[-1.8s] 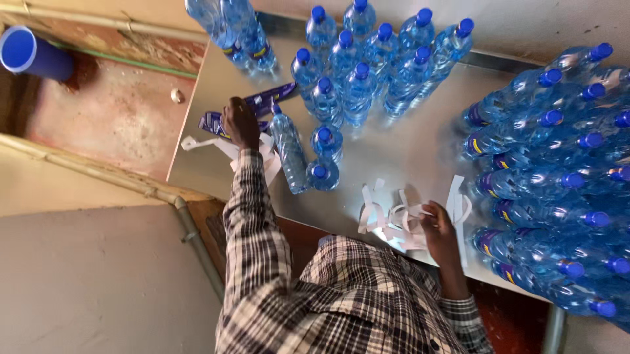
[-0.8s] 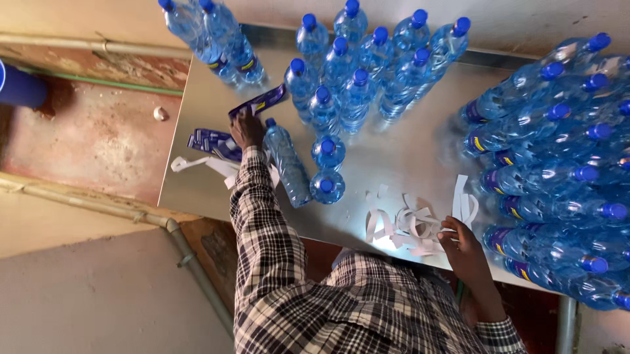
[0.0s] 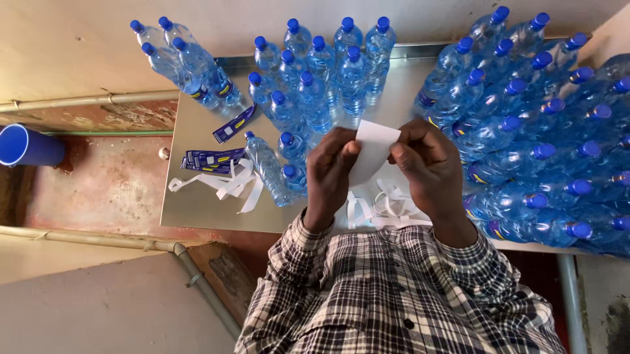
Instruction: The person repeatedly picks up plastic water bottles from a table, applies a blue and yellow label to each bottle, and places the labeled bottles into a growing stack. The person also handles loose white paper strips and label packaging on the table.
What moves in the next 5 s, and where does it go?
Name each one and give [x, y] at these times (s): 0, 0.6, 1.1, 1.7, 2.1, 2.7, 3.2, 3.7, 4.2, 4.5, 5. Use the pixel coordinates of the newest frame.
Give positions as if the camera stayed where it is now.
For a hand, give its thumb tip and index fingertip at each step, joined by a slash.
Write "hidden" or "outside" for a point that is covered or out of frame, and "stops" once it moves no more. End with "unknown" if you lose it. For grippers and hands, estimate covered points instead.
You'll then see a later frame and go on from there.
blue and yellow bottle label: [373, 149] [425, 149] [520, 138] [440, 162] [400, 162] [387, 138] [407, 146] [380, 167] [398, 154] [403, 136] [437, 139]
white backing paper strip: hidden hidden hidden hidden hidden [431, 174] [397, 175] hidden hidden hidden hidden
left hand: [361, 147]/[365, 145] [405, 137]/[404, 133] [378, 183]/[372, 184] [433, 158]/[435, 163] [388, 144]/[395, 150] [330, 119]/[340, 123] [348, 148]/[357, 151] [375, 202]/[385, 195] [401, 200]/[407, 196] [399, 195]/[404, 189] [386, 93]/[339, 74]
right hand: [395, 149]/[395, 148] [422, 147]/[423, 153] [558, 150]/[558, 152] [443, 168]/[442, 158] [449, 161]/[445, 157] [461, 181]/[457, 193] [399, 175]/[412, 151] [415, 191]/[404, 172] [408, 173]/[415, 144] [409, 151]/[421, 128] [447, 137]/[459, 128]

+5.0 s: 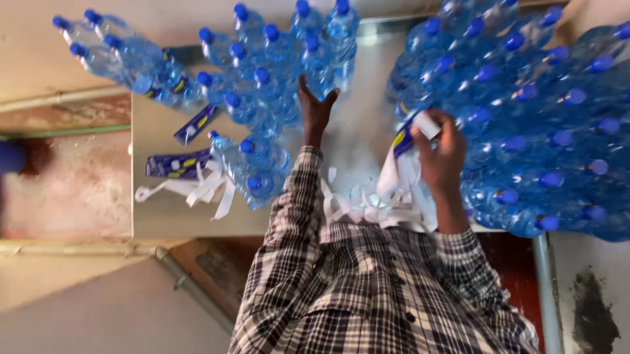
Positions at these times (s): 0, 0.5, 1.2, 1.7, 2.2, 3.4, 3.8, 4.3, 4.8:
blue and yellow bottle label: [404, 141] [382, 141] [352, 154] [346, 153] [344, 152] [335, 147] [343, 147] [368, 157] hidden
clear water bottle with blue cap: [315, 71] [347, 122] [343, 127] [343, 127] [343, 127] [344, 121] [362, 106] [398, 102] [357, 140]
left hand: [352, 83]/[300, 63] [366, 120]/[339, 126] [328, 148]/[330, 153] [323, 146]/[325, 146] [325, 145]/[330, 152] [323, 134]/[321, 141] [326, 117]/[316, 114] [379, 163]/[348, 129] [374, 165]/[344, 131]
right hand: [417, 129]/[429, 119] [393, 135]/[409, 127] [368, 145]/[375, 142] [364, 142]/[370, 140] [358, 142]/[361, 140] [328, 111]/[345, 122] [361, 117]/[351, 98] [413, 139]/[365, 99] [348, 163]/[361, 130]

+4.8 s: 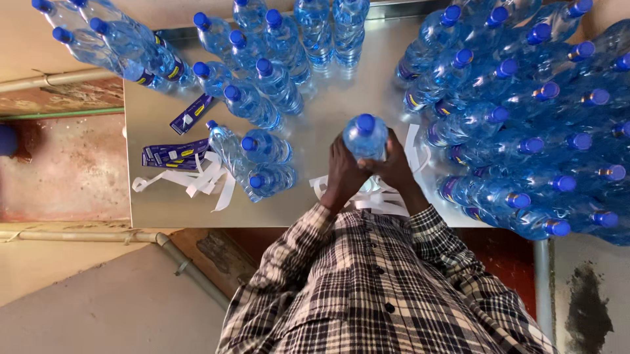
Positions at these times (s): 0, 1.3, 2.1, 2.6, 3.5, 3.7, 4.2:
clear water bottle with blue cap: [366, 141] [424, 15] stops
blue and yellow bottle label: hidden hidden [183, 153] [156, 140] [364, 152] [369, 160] [383, 157]
left hand: [382, 166]/[351, 129] [360, 183]/[358, 183] [202, 137]/[192, 141] [149, 142]/[153, 131] [355, 153]/[349, 122] [359, 153]/[361, 145] [375, 143]/[379, 138]
right hand: [355, 163]/[370, 128] [390, 161]/[400, 139] [382, 170]/[389, 149] [372, 158]/[376, 131] [379, 148]/[378, 144] [398, 146]/[395, 144] [401, 151]/[395, 152]

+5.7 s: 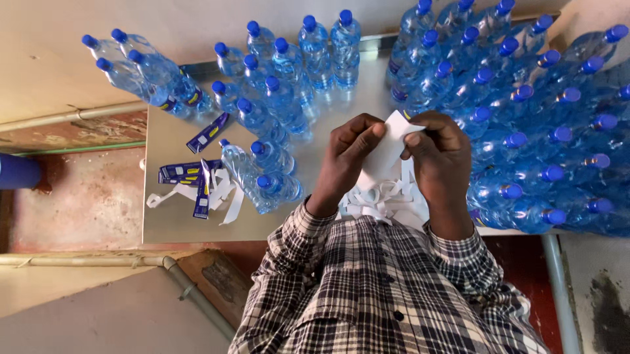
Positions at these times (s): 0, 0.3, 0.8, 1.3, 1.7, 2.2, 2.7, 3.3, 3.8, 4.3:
blue and yellow bottle label: [388, 146] [393, 138] [407, 115] [399, 148] [407, 129] [370, 114] [325, 113] [360, 128] [388, 139] [366, 119]
white backing paper strip: hidden hidden hidden hidden hidden [417, 145] [373, 134] hidden hidden hidden
left hand: [384, 133]/[391, 138] [388, 137]/[389, 129] [342, 115]/[346, 118] [370, 149]/[368, 127] [398, 133]/[402, 134] [307, 105]/[318, 105] [264, 104]/[277, 101] [344, 152]/[348, 128] [367, 204]/[371, 175] [346, 97]/[343, 97]
right hand: [410, 139]/[415, 131] [403, 132]/[405, 131] [429, 123]/[435, 119] [421, 136]/[413, 132] [398, 139]/[415, 115] [455, 116]/[449, 110] [367, 154]/[361, 154] [397, 168]/[382, 156] [404, 126]/[405, 117] [385, 150]/[394, 135]

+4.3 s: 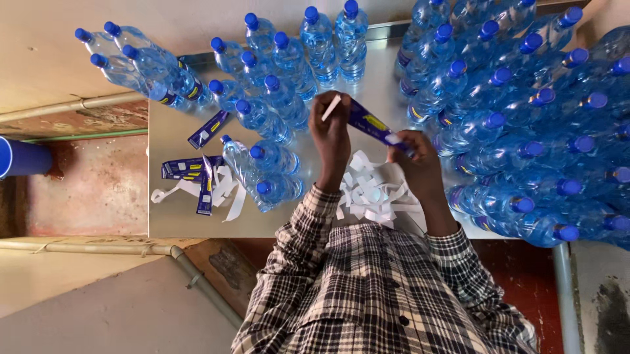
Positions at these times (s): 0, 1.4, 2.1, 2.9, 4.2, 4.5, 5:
blue and yellow bottle label: [369, 123] [368, 103] [359, 131] [359, 123] [347, 131] [344, 132] [356, 137]
clear water bottle with blue cap: [351, 43] [351, 43] [351, 43] [351, 43] [340, 89] [336, 97] [344, 76]
left hand: [347, 102]/[344, 101] [370, 134]/[351, 105] [334, 128]/[339, 137] [333, 121]/[338, 130] [342, 151]/[340, 138] [327, 122]/[329, 133] [347, 108]/[343, 102]
right hand: [388, 155]/[399, 138] [387, 106]/[395, 113] [389, 127]/[395, 134] [388, 120]/[393, 127] [360, 105]/[344, 124] [333, 96]/[353, 107] [397, 101]/[357, 85]

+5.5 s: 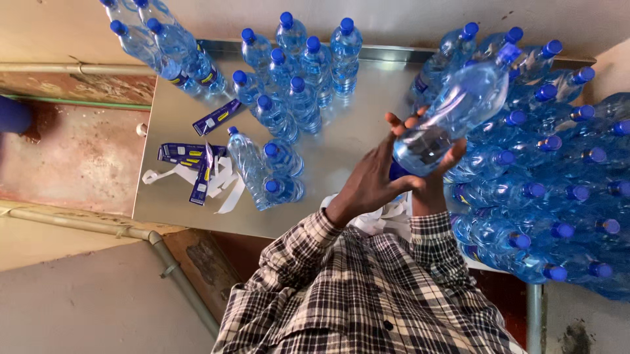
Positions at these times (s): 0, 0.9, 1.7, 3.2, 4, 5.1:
blue and yellow bottle label: [404, 169] hidden [398, 74] stops
clear water bottle with blue cap: [453, 113] [423, 24] [413, 50] stops
blue and yellow bottle label: hidden hidden hidden [209, 139] [394, 171] [400, 177]
left hand: [428, 185]/[400, 128] [444, 35]/outside [388, 249]/[397, 221] [191, 134]/[190, 128] [393, 156]/[388, 143] [404, 159]/[410, 158]
right hand: [472, 147]/[422, 106] [409, 204]/[421, 193] [399, 166]/[398, 160] [363, 159]/[369, 130] [415, 156]/[414, 160] [423, 166]/[423, 168]

